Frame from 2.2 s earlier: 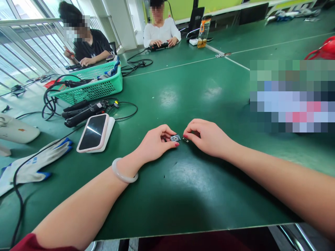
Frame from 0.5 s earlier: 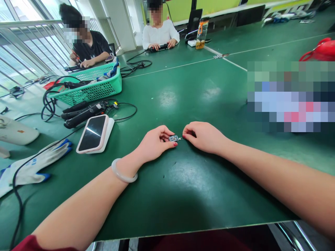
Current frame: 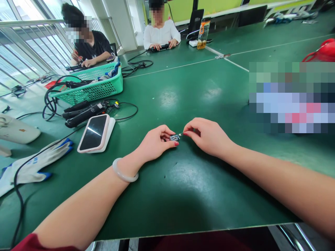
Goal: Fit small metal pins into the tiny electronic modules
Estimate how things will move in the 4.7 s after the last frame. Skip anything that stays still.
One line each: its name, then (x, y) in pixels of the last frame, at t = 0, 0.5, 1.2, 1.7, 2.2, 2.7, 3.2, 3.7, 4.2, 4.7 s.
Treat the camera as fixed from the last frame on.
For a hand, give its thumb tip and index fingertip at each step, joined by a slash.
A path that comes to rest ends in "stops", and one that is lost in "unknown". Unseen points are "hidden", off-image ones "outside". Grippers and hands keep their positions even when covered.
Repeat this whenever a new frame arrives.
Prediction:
tiny blue circuit module: hidden hidden hidden hidden hidden hidden (162, 128) (170, 131) hidden hidden
left hand: (180, 144)/(174, 137) (181, 147)/(175, 138) (180, 141)/(183, 134) (148, 126)/(154, 123) (127, 125)/(127, 124) (132, 120)/(134, 117) (167, 128)/(171, 125) (176, 132)/(180, 129) (128, 120)/(134, 121) (170, 132)/(176, 138)
right hand: (187, 132)/(186, 136) (182, 138)/(181, 140) (176, 143)/(183, 142) (180, 143)/(184, 141) (189, 132)/(191, 135) (189, 131)/(190, 134) (183, 143)/(180, 136) (182, 140)/(177, 138) (178, 149)/(171, 139) (178, 149)/(170, 141)

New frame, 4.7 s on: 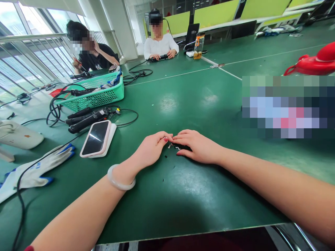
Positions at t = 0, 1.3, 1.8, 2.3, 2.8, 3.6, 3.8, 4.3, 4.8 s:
tiny blue circuit module: hidden (169, 137) (175, 142) (174, 145) (174, 145) (177, 147) (175, 145) (168, 138) (167, 139)
left hand: (169, 138)/(174, 143) (171, 141)/(174, 132) (176, 148)/(178, 130) (175, 150)/(180, 129) (174, 150)/(180, 128) (175, 150)/(183, 131) (176, 150)/(183, 129) (170, 140)/(172, 137) (168, 139)/(172, 133)
right hand: (176, 154)/(168, 146) (183, 140)/(180, 141) (180, 142)/(175, 135) (181, 142)/(170, 136) (180, 143)/(173, 142) (182, 144)/(176, 143) (180, 144)/(176, 142) (188, 139)/(181, 140) (176, 146)/(175, 147)

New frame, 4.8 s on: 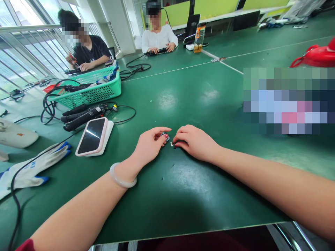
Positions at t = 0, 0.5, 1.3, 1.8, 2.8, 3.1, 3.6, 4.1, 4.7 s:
tiny blue circuit module: (166, 137) (170, 139) (171, 141) (168, 138) (169, 139) (168, 137) (172, 139) (173, 139) (174, 141)
small metal pin: (172, 144) (172, 144) (173, 148) (174, 149) hidden hidden (176, 137) hidden hidden
left hand: (167, 136)/(171, 130) (171, 142)/(174, 133) (178, 147)/(175, 140) (171, 143)/(170, 136) (172, 144)/(171, 137) (172, 143)/(170, 138) (178, 145)/(172, 139) (177, 145)/(174, 138) (178, 148)/(175, 140)
right hand: (175, 144)/(174, 144) (177, 139)/(179, 144) (177, 139)/(176, 143) (177, 145)/(177, 149) (177, 145)/(176, 146) (177, 145)/(176, 147) (178, 138)/(178, 142) (186, 146)/(187, 142) (184, 145)/(187, 146)

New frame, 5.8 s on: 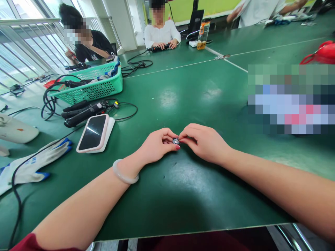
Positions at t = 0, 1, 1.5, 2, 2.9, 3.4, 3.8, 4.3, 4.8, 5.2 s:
tiny blue circuit module: (176, 142) (158, 129) hidden hidden hidden hidden hidden hidden hidden hidden
tiny blue circuit module: hidden hidden hidden hidden (163, 125) (168, 133) (170, 135) (172, 134) (175, 135) (177, 137)
left hand: (181, 148)/(178, 141) (161, 131)/(164, 124) (123, 128)/(125, 125) (127, 127)/(126, 124) (166, 126)/(169, 121) (169, 133)/(174, 131) (170, 135)/(175, 133) (171, 140)/(176, 129) (177, 141)/(178, 128) (179, 143)/(181, 130)
right hand: (183, 138)/(180, 142) (172, 147)/(180, 144) (180, 133)/(181, 136) (180, 137)/(181, 140) (182, 143)/(178, 134) (182, 135)/(174, 129) (186, 137)/(179, 139) (185, 133)/(182, 131) (181, 134)/(180, 137) (181, 135)/(181, 139)

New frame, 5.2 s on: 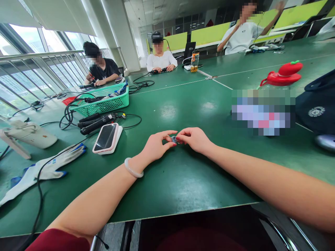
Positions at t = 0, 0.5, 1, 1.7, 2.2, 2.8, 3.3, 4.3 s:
left hand: (175, 143)/(177, 133) (174, 143)/(177, 133) (171, 138)/(172, 133) (176, 146)/(172, 140) (177, 146)/(171, 139) (173, 139)/(168, 134) (172, 140)/(167, 134) (178, 149)/(172, 142)
right hand: (176, 137)/(177, 140) (175, 136)/(176, 140) (178, 140)/(180, 142) (176, 138)/(176, 140) (175, 139)/(176, 141) (176, 145)/(177, 145) (176, 143)/(177, 145) (176, 140)/(174, 143)

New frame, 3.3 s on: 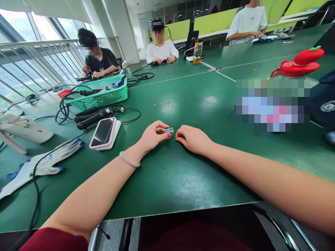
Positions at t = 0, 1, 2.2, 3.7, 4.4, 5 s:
tiny blue circuit module: (169, 130) (172, 139) (169, 134) stops
left hand: (173, 136)/(167, 130) (179, 145)/(172, 139) (175, 139)/(166, 135) stops
right hand: (176, 139)/(178, 141) (176, 136)/(174, 139) (174, 135)/(175, 135) (180, 135)/(181, 138) (180, 133)/(181, 136) (183, 134)/(182, 135)

